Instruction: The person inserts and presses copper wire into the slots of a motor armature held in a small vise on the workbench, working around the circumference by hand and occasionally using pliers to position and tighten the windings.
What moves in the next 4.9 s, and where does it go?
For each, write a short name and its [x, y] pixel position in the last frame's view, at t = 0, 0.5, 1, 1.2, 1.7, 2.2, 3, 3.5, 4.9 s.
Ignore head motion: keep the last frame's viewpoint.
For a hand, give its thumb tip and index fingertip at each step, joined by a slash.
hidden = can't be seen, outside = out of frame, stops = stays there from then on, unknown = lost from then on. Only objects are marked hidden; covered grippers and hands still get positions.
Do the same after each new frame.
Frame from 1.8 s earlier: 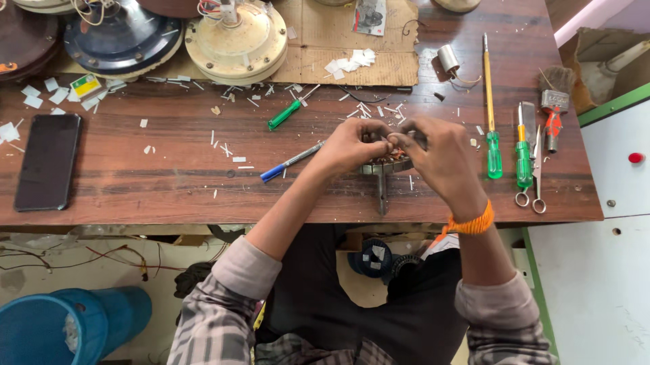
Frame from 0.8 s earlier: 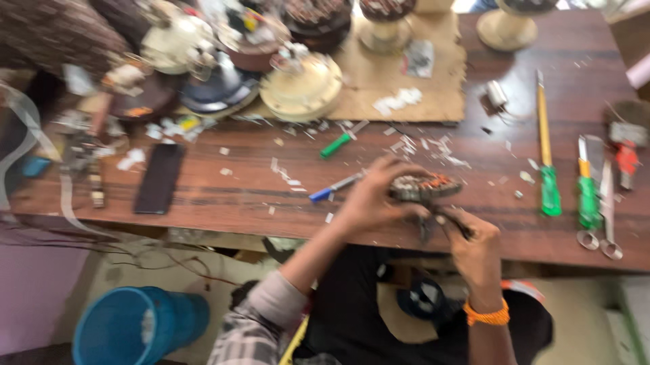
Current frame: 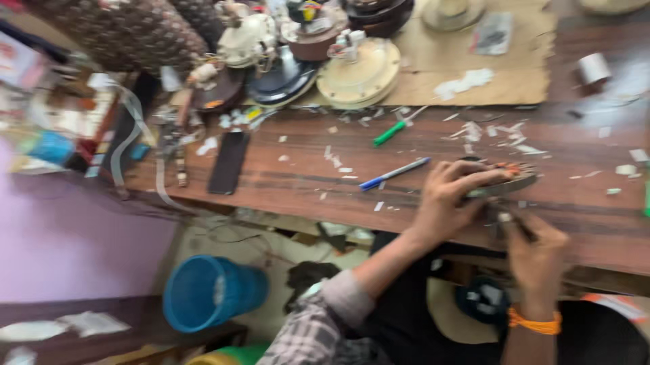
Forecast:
small dark slender winding tool: [522, 226] [525, 240] [560, 222] [561, 214] [560, 163] [559, 178] [563, 225] [592, 229] [593, 219]
left hand: [488, 198]/[499, 171] [478, 206]/[497, 182] [481, 204]/[494, 180] [485, 203]/[497, 180] [501, 211]/[504, 182] [511, 177]/[519, 164] [495, 189]/[503, 169] [499, 204]/[500, 180] [493, 181]/[491, 173]
right hand: [505, 216]/[506, 204] [496, 229]/[493, 220] [524, 206]/[529, 202] [524, 198]/[529, 196] [513, 161]/[525, 155] [522, 169]/[534, 172] [541, 209]/[546, 203] [546, 215]/[547, 206] [553, 206]/[561, 202]

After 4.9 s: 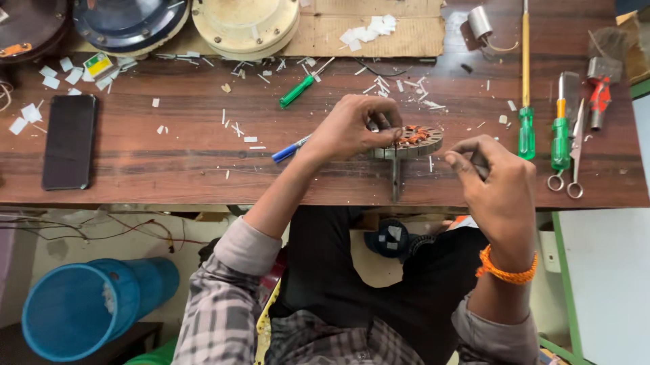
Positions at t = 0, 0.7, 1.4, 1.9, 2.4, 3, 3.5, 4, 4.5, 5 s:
small dark slender winding tool: [479, 165] [440, 188] [463, 172] [459, 189] [456, 138] [446, 105] [426, 170] [417, 184] [438, 188] [459, 169]
left hand: [397, 136]/[395, 128] [394, 136]/[402, 131] [413, 173]/[408, 127] [393, 158]/[397, 133] [399, 157]/[401, 136] [412, 121]/[405, 88] [393, 138]/[405, 128] [388, 133]/[404, 128] [396, 173]/[406, 128] [402, 158]/[401, 137]
right hand: [449, 157]/[455, 152] [418, 180]/[418, 175] [446, 160]/[445, 155] [431, 179]/[430, 171] [424, 130]/[422, 126] [412, 102]/[425, 94] [395, 162]/[402, 153] [398, 175]/[398, 171] [419, 173]/[422, 175] [432, 156]/[433, 154]

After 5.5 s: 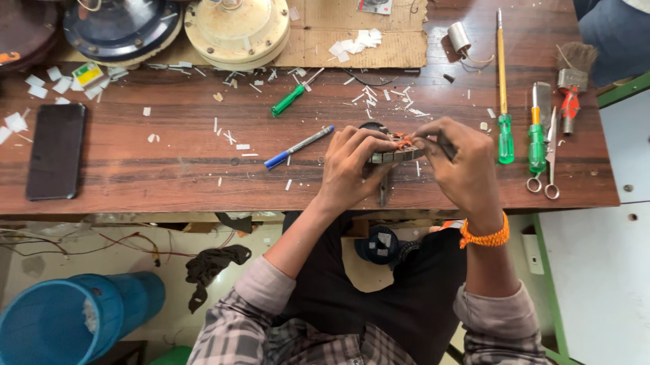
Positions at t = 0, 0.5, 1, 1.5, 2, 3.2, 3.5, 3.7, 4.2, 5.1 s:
small dark slender winding tool: [446, 146] [453, 137] [424, 118] [437, 132] [420, 188] [443, 147] [425, 117] [415, 112] [416, 174] [452, 177]
left hand: [393, 164]/[392, 145] [396, 164]/[392, 146] [400, 170]/[394, 147] [399, 138]/[407, 130] [382, 142]/[397, 136] [389, 163]/[387, 141] [398, 169]/[390, 143] [391, 130]/[382, 99] [381, 146]/[391, 136] [394, 166]/[392, 144]
right hand: [416, 139]/[420, 134] [422, 132]/[425, 124] [395, 119]/[404, 112] [401, 131]/[413, 124] [394, 181]/[397, 179] [414, 136]/[416, 133] [398, 115]/[404, 111] [391, 115]/[394, 108] [390, 164]/[401, 161] [423, 167]/[426, 162]

